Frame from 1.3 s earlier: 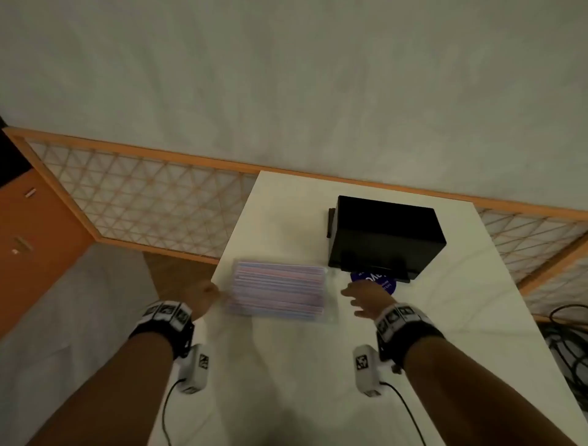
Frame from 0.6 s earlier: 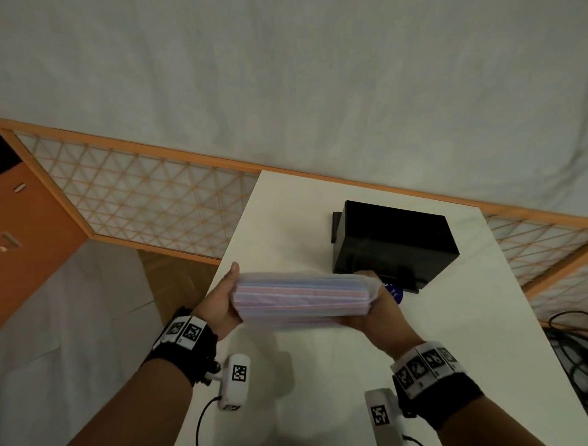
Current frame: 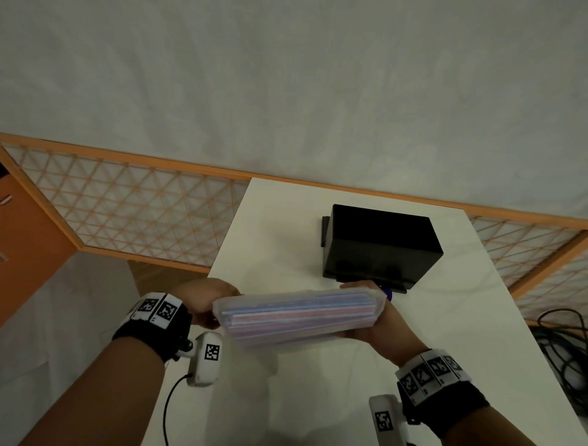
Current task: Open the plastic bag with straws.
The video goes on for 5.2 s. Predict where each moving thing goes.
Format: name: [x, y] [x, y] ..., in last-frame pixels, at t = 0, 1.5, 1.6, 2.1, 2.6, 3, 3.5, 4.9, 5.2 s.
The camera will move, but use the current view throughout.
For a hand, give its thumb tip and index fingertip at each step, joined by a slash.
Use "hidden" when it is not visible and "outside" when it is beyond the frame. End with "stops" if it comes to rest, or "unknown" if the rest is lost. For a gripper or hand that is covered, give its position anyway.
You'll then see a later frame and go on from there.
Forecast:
clear plastic bag: [300, 316] [308, 303] [305, 312] [306, 303] [310, 304] [311, 292] [310, 289] [318, 297] [313, 300]
bunch of pink and blue straws: [300, 316] [310, 317] [305, 327] [304, 319] [303, 318] [306, 312] [307, 302] [318, 298] [307, 298]
left hand: [241, 308]/[249, 310] [301, 267]/[304, 268] [307, 267]/[310, 268] [248, 268]/[250, 267] [263, 269]/[253, 273] [266, 244]/[253, 255] [256, 254]/[256, 253] [259, 272]/[262, 272] [264, 271]/[262, 268]
right hand: [339, 332]/[342, 299] [320, 277]/[322, 244] [302, 276]/[310, 272] [388, 282]/[384, 286] [370, 281]/[386, 286] [372, 266]/[386, 276] [379, 288]/[379, 290] [368, 297]/[374, 290] [369, 294]/[367, 299]

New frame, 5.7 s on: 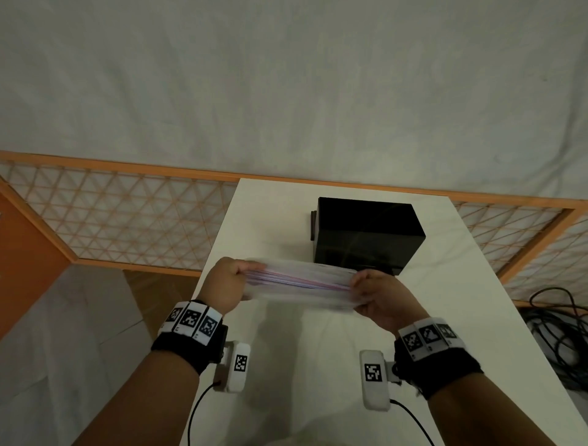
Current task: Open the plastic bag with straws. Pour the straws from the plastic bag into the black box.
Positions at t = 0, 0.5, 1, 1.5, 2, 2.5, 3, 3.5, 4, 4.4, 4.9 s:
clear plastic bag: [301, 285] [301, 293] [268, 276] [277, 220] [358, 244] [371, 234] [364, 246] [364, 255] stops
bunch of pink and blue straws: [300, 283] [300, 298] [265, 277] [275, 220] [358, 242] [371, 224] [364, 233] [364, 241] [358, 238] stops
black box: [367, 235] [367, 235] [366, 235] [361, 284] [352, 321] stops
left hand: [238, 276]/[265, 268] [252, 308]/[260, 264] [226, 290]/[230, 246] [221, 249]/[235, 204] [304, 245]/[314, 210] [311, 250]/[309, 248] [327, 264]/[329, 240] [321, 269]/[314, 247] [318, 271]/[323, 244] [319, 265]/[324, 239] [319, 266]/[318, 243]
right hand: [354, 290]/[352, 282] [340, 315]/[336, 271] [381, 249]/[374, 226] [368, 307]/[358, 296] [437, 236]/[397, 253] [420, 229]/[415, 228] [417, 249]/[419, 230] [413, 261]/[423, 235] [412, 254]/[423, 228] [421, 250]/[426, 222] [415, 253]/[427, 220]

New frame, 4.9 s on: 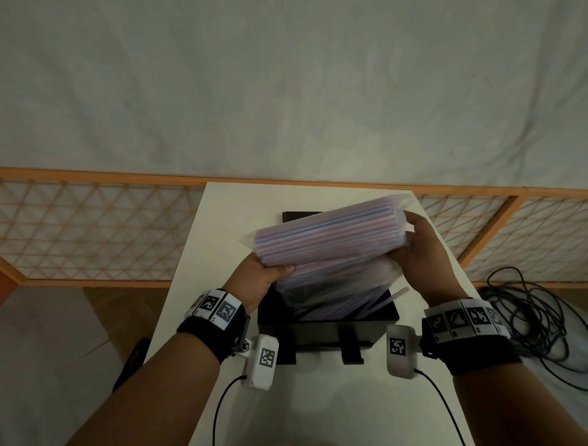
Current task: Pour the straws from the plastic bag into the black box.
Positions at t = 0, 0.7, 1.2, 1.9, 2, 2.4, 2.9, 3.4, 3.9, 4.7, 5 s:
clear plastic bag: [333, 252] [330, 254] [333, 253] [340, 252] [340, 251] [340, 252] [341, 246] [342, 238] [339, 237] [348, 239] [349, 237]
bunch of pink and blue straws: [331, 238] [329, 240] [334, 240] [342, 240] [343, 240] [343, 242] [347, 236] [349, 227] [346, 239] [355, 253] [357, 263]
left hand: [293, 269]/[291, 245] [297, 272]/[286, 246] [304, 260]/[291, 239] [304, 274]/[294, 243] [306, 273]/[293, 243] [304, 273]/[292, 244] [306, 243]/[298, 227] [317, 229]/[296, 210] [311, 227]/[293, 202] [310, 223]/[296, 200] [312, 220]/[308, 208]
right hand: [384, 248]/[393, 216] [373, 247]/[371, 229] [373, 237]/[377, 229] [385, 236]/[381, 218] [385, 234]/[381, 219] [384, 236]/[381, 222] [378, 236]/[376, 224] [380, 220]/[396, 199] [378, 214]/[385, 201] [389, 211]/[395, 189] [400, 192]/[395, 189]

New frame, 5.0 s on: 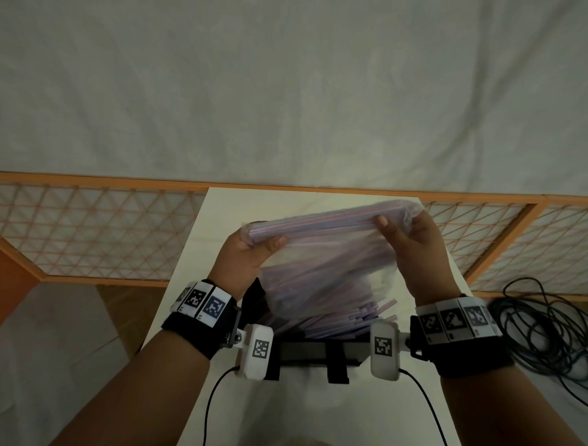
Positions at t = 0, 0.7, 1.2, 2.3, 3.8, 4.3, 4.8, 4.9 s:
clear plastic bag: [326, 257] [331, 248] [323, 246] [310, 265] [322, 250] [320, 255] [318, 258] [319, 260]
bunch of pink and blue straws: [326, 290] [325, 300] [319, 313] [310, 318] stops
left hand: [288, 239]/[287, 225] [291, 265]/[287, 248] [283, 253]/[276, 235] [275, 270]/[278, 254] [257, 222]/[254, 213] [264, 210]/[266, 218] [264, 244]/[245, 230] [263, 245]/[243, 226]
right hand: [379, 213]/[377, 208] [380, 222]/[382, 226] [354, 248]/[365, 248] [342, 315]/[346, 261] [389, 198]/[393, 205] [359, 235]/[373, 197] [361, 224]/[365, 224] [362, 227]/[368, 224]

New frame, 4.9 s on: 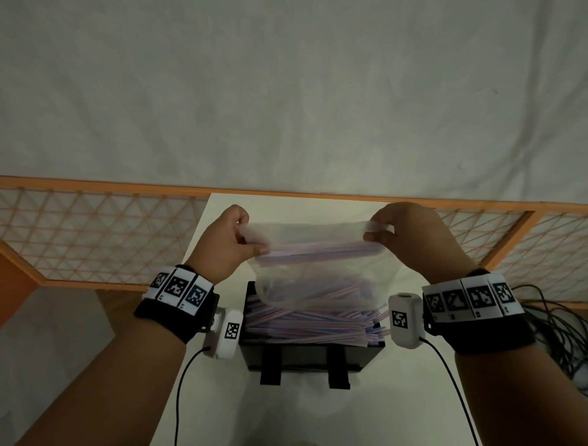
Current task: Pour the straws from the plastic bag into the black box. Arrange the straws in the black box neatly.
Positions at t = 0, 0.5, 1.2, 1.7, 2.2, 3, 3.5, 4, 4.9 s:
clear plastic bag: [321, 265] [320, 260] [317, 256] [318, 255] [314, 256] [250, 208] [158, 339] hidden hidden
bunch of pink and blue straws: [315, 322] [315, 322] [315, 322] [315, 322] [315, 322] [315, 322] [315, 322] [312, 304] [326, 305]
left hand: [266, 250]/[247, 231] [273, 242]/[263, 221] [269, 241]/[276, 239] [280, 239]/[280, 239] [271, 244]/[269, 244] [276, 237]/[272, 216] [197, 357]/[218, 329] [212, 312]/[221, 287] [310, 327]/[309, 284]
right hand: [363, 233]/[370, 230] [359, 234]/[367, 216] [367, 233]/[363, 230] [359, 240]/[365, 230] [378, 231]/[366, 232] [283, 269]/[266, 235] [352, 296]/[347, 288] [356, 303]/[356, 299] [341, 321]/[338, 307]

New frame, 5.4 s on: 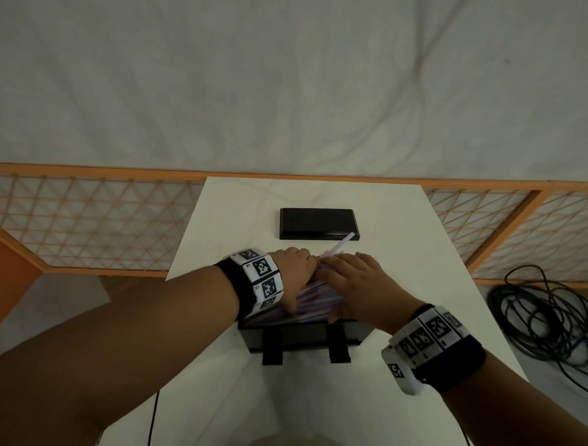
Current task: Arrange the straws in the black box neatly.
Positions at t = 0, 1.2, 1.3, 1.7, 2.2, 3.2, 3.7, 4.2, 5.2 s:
bunch of pink and blue straws: [312, 297] [338, 266] [339, 264] [333, 258] [326, 265] [339, 282] [328, 270] [339, 264] [340, 262]
left hand: [297, 312]/[310, 267] [313, 274]/[320, 256] [313, 270]/[322, 253] [307, 269]/[317, 252] [308, 286]/[309, 260] [313, 300]/[325, 263] [319, 270]/[326, 250] [319, 279]/[325, 257] [321, 279]/[324, 254]
right hand: [326, 325]/[321, 283] [323, 317]/[321, 311] [320, 317]/[324, 314] [321, 318]/[316, 299] [321, 294]/[323, 291] [373, 257]/[367, 256] [349, 288]/[346, 284] [323, 315]/[321, 304] [316, 323]/[316, 307]

